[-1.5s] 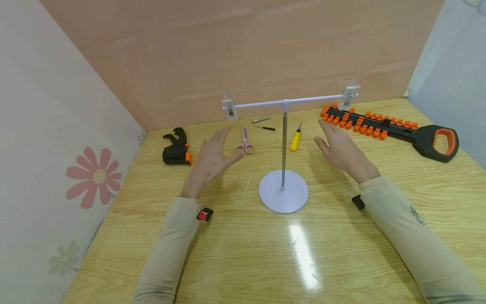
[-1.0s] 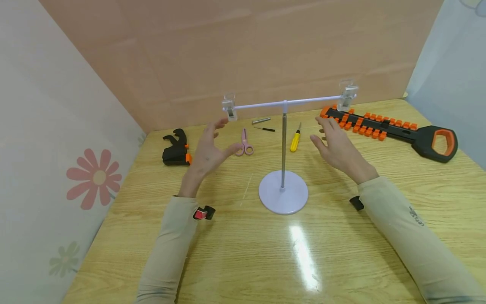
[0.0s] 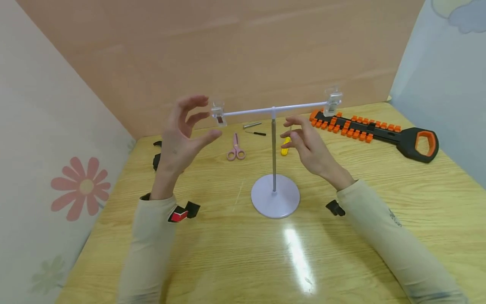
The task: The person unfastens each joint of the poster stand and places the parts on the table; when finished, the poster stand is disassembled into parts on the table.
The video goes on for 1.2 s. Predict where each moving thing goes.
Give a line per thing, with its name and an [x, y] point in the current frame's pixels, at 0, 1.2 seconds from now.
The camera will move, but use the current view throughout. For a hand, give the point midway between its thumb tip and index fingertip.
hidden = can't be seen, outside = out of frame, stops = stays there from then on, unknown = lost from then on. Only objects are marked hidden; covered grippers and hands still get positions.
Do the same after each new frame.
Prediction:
left hand: [213, 112] [282, 103]
right hand: [292, 126] [278, 136]

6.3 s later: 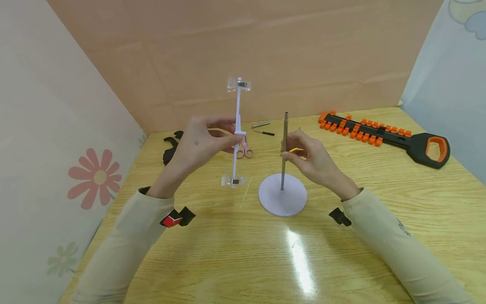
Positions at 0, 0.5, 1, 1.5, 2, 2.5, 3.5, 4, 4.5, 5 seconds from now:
white crossbar with clear clips: [238, 133] [229, 149] [225, 162] [225, 173] [224, 181] [225, 190] [226, 195] stops
left hand: [245, 130] [234, 145] [230, 159] [229, 172] [228, 181] [230, 190] [230, 196] [230, 197] [228, 189] [265, 188]

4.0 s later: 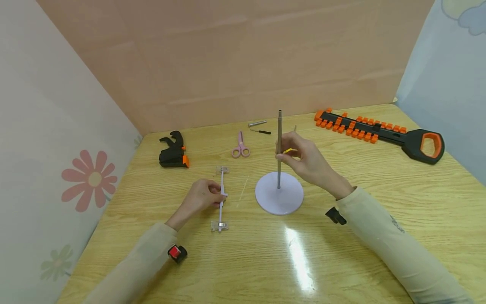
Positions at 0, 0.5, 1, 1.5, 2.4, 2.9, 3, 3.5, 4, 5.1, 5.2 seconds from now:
metal stand rod: [279, 150] [280, 151] [280, 151] [280, 151] [280, 151] [280, 151] [280, 151] [281, 151] [281, 150] [289, 143] [288, 143]
left hand: [226, 196] [224, 188] [262, 187] [280, 193] stops

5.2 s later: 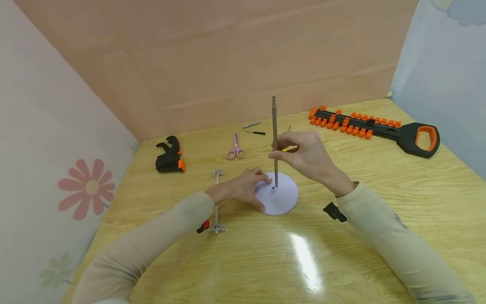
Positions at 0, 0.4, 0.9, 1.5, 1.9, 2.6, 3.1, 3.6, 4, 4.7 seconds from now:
metal stand rod: [275, 143] [280, 144] [288, 148] [296, 157] [305, 170] [311, 179] [313, 181] [314, 184] stops
right hand: [274, 154] [282, 140] [289, 149] [297, 156] [306, 169] [312, 177] [314, 180] stops

